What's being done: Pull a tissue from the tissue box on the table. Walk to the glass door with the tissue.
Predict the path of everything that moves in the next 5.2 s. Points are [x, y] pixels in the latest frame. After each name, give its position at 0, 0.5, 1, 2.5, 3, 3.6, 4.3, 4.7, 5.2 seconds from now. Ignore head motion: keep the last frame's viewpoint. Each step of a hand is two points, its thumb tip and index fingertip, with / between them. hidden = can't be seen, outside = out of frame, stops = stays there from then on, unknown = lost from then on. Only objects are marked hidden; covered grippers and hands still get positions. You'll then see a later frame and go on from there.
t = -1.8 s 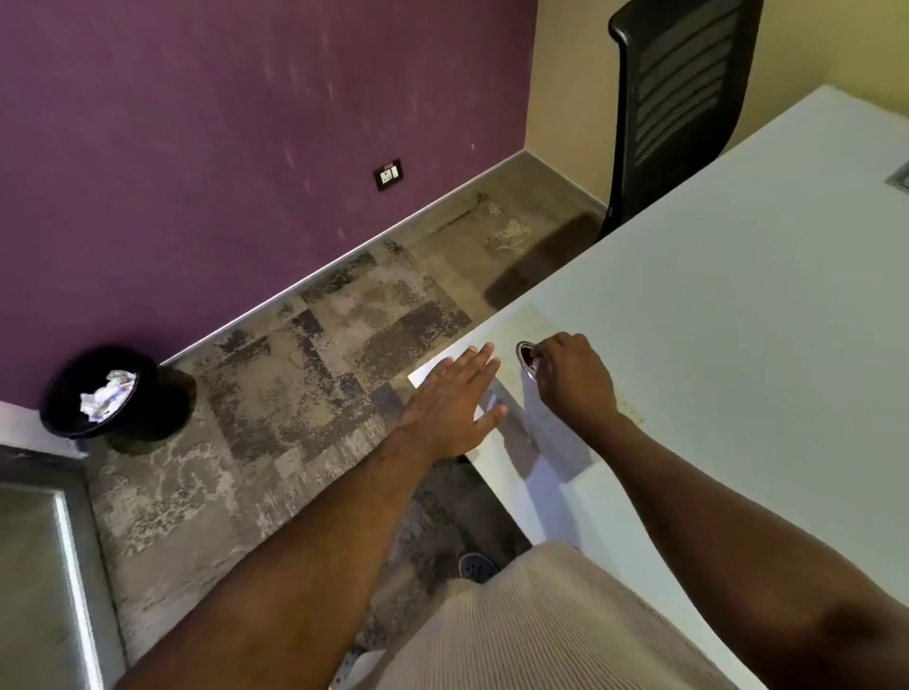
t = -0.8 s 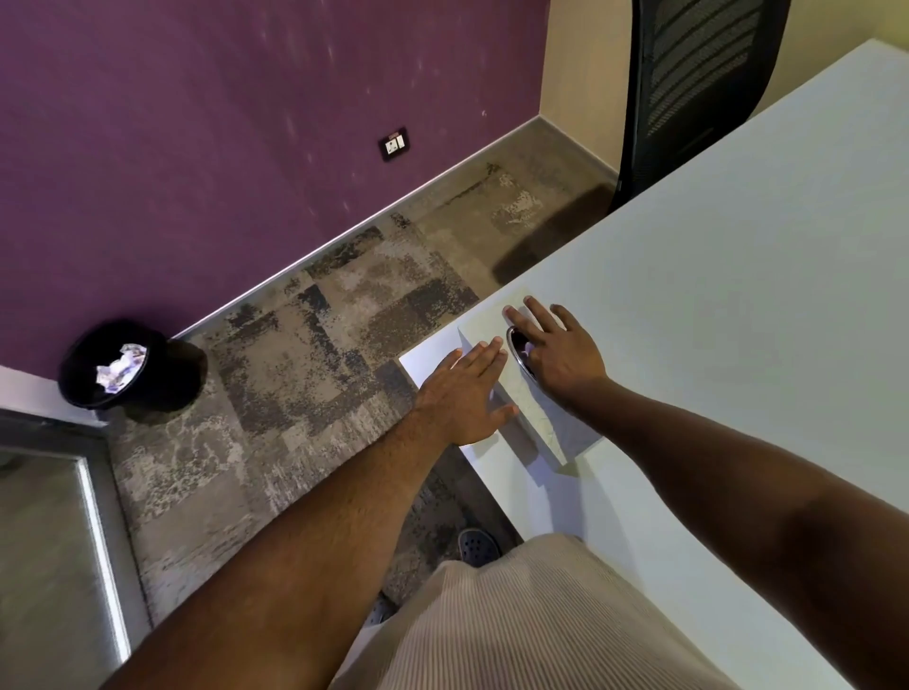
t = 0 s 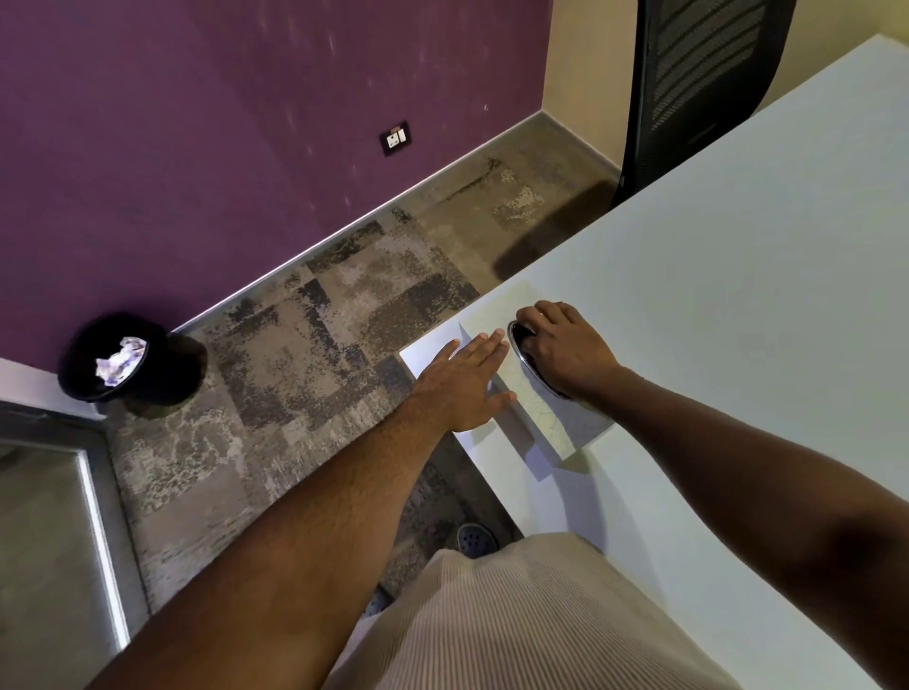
white paper tissue: hidden [539, 353] [545, 346] [117, 506] outside outside outside outside hidden
left hand: [511, 389]/[502, 336] [511, 388]/[502, 337] [511, 387]/[502, 337] [102, 526]/[90, 511] outside outside outside outside unknown
right hand: [519, 344]/[517, 327] [541, 322]/[545, 332] [543, 302]/[545, 327] [86, 443]/[87, 478] outside outside outside outside unknown

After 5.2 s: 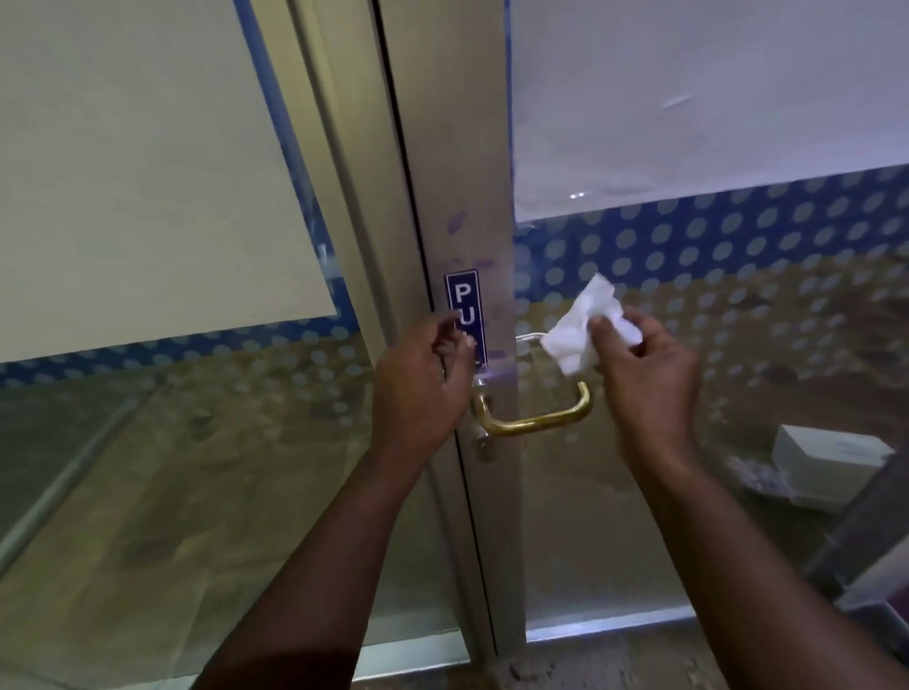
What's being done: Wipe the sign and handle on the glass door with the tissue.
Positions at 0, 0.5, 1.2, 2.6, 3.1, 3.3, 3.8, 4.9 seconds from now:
white paper tissue: [585, 326] [462, 208] [469, 202] [463, 235] [467, 272] [465, 231] [468, 278] [485, 273]
left hand: [465, 340]/[460, 316] [389, 168]/[358, 107] [424, 102]/[361, 6] [423, 112]/[363, 23] [420, 110]/[362, 19] [419, 111]/[362, 17] [421, 114]/[364, 21] [426, 129]/[362, 40]
right hand: [597, 317]/[595, 306] [443, 288]/[451, 212] [460, 285]/[464, 206] [447, 316]/[458, 236] [453, 347]/[461, 272] [441, 311]/[459, 235] [442, 351]/[465, 273] [441, 347]/[475, 272]

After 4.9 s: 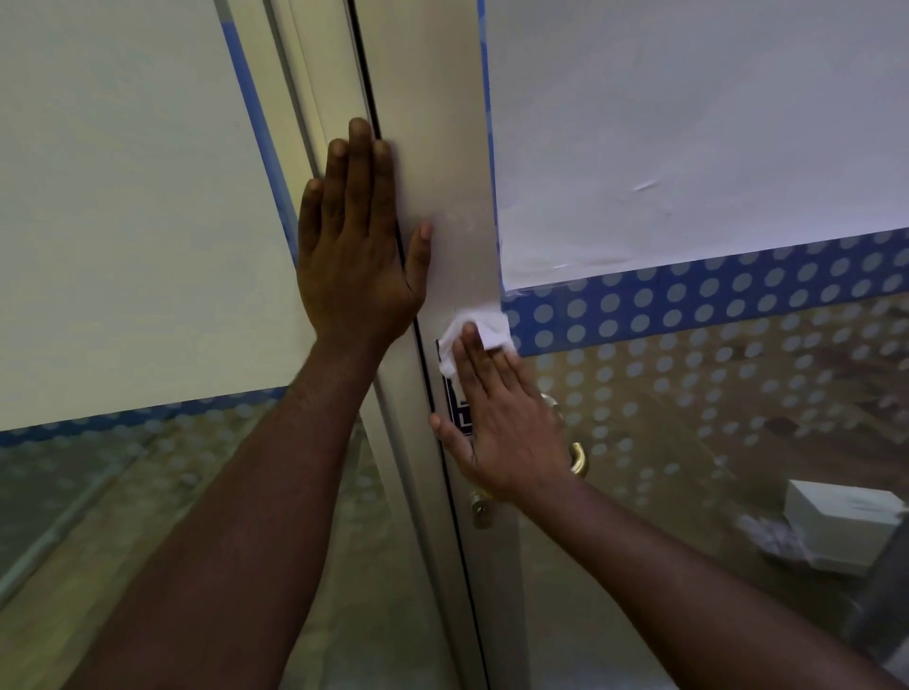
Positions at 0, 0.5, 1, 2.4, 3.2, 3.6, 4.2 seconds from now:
white paper tissue: [476, 337] [487, 409] [487, 385] [461, 378] [459, 400] [460, 355] [485, 413]
right hand: [434, 411]/[467, 336] [450, 473]/[482, 396] [449, 445]/[479, 375] [470, 438]/[458, 372] [486, 416]/[458, 393] [470, 381]/[462, 363] [493, 424]/[485, 416]

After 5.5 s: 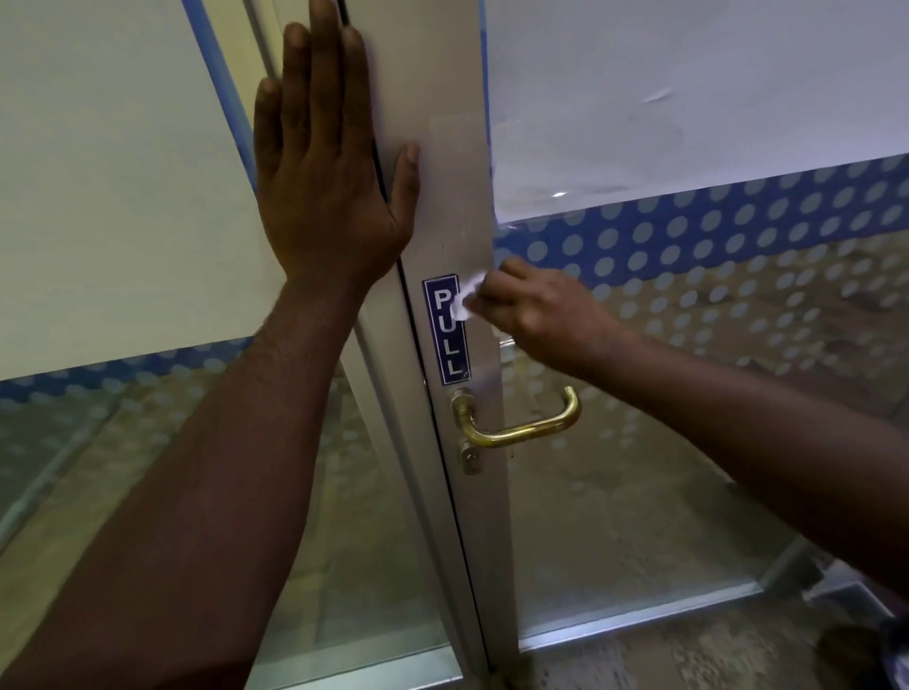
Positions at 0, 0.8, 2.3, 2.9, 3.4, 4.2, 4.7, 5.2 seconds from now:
white paper tissue: [467, 299] [464, 372] [437, 369] [436, 246] [430, 343] [433, 328] [424, 320] [457, 319]
right hand: [475, 311]/[467, 301] [466, 366]/[453, 350] [459, 381]/[437, 362] [450, 269]/[440, 247] [451, 403]/[432, 337] [460, 384]/[441, 318] [442, 380]/[426, 319] [476, 374]/[458, 315]

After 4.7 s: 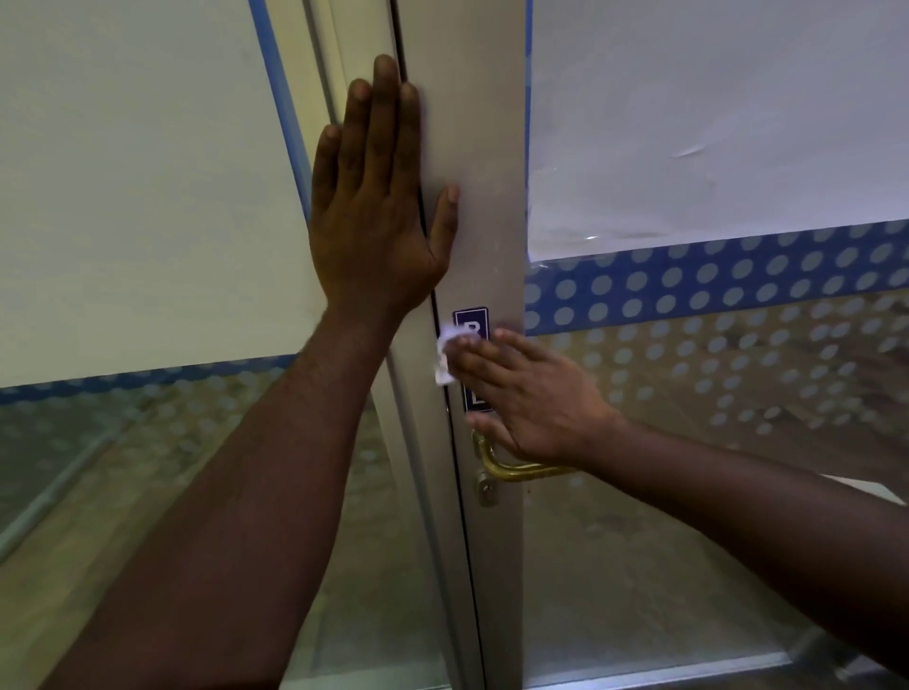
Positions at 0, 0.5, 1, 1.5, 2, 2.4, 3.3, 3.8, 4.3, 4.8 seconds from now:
white paper tissue: [452, 350] [484, 350] [487, 391] [504, 347] [480, 422] [489, 428] [497, 433] [477, 423] [475, 424] [478, 434]
right hand: [466, 410]/[454, 348] [500, 406]/[485, 347] [514, 428]/[488, 385] [535, 372]/[506, 351] [479, 411]/[481, 421] [501, 420]/[504, 430] [511, 425]/[516, 428] [478, 407]/[492, 422] [462, 464]/[464, 446] [474, 462]/[473, 445]

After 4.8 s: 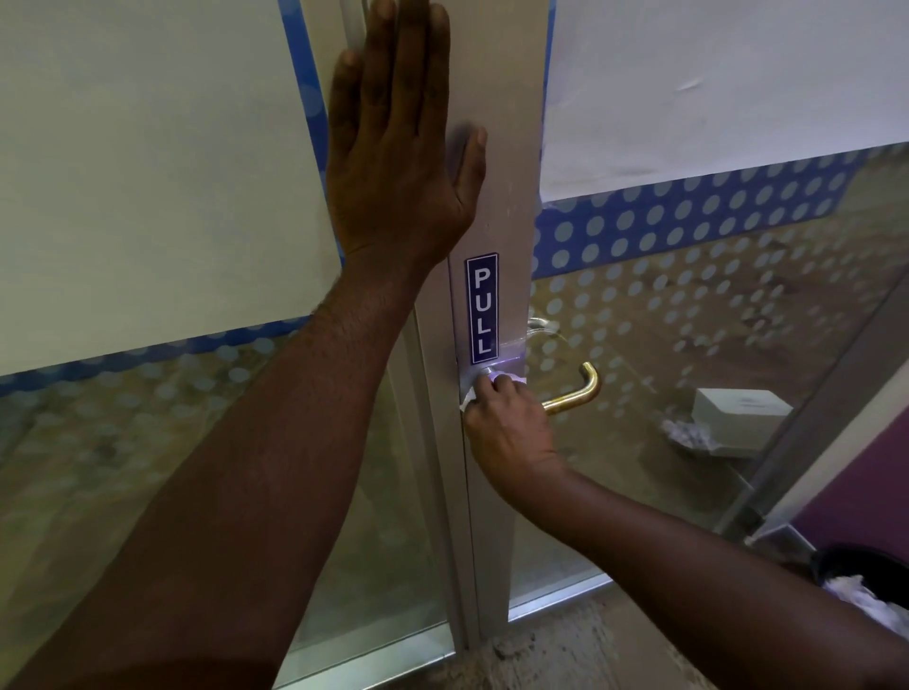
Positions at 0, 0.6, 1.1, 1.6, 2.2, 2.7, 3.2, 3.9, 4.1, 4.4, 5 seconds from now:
white paper tissue: [487, 383] [477, 388] [502, 376] [493, 367] [495, 363] [502, 380] [488, 379] [468, 411] [493, 424] [504, 402] [496, 409]
left hand: [469, 107]/[407, 16] [469, 109]/[413, 13] [472, 109]/[416, 17] [470, 107]/[413, 10] [471, 108]/[414, 10] [472, 109]/[415, 13] [470, 107]/[411, 15] [478, 112]/[413, 21] [483, 118]/[417, 23] [486, 120]/[416, 27] [490, 121]/[411, 28]
right hand: [489, 408]/[481, 394] [492, 407]/[479, 391] [492, 395]/[489, 385] [489, 374]/[502, 374] [487, 369]/[494, 371] [497, 373]/[498, 375] [479, 424]/[480, 399] [472, 405]/[472, 398] [499, 427]/[494, 412] [507, 409]/[501, 387] [493, 410]/[494, 394]

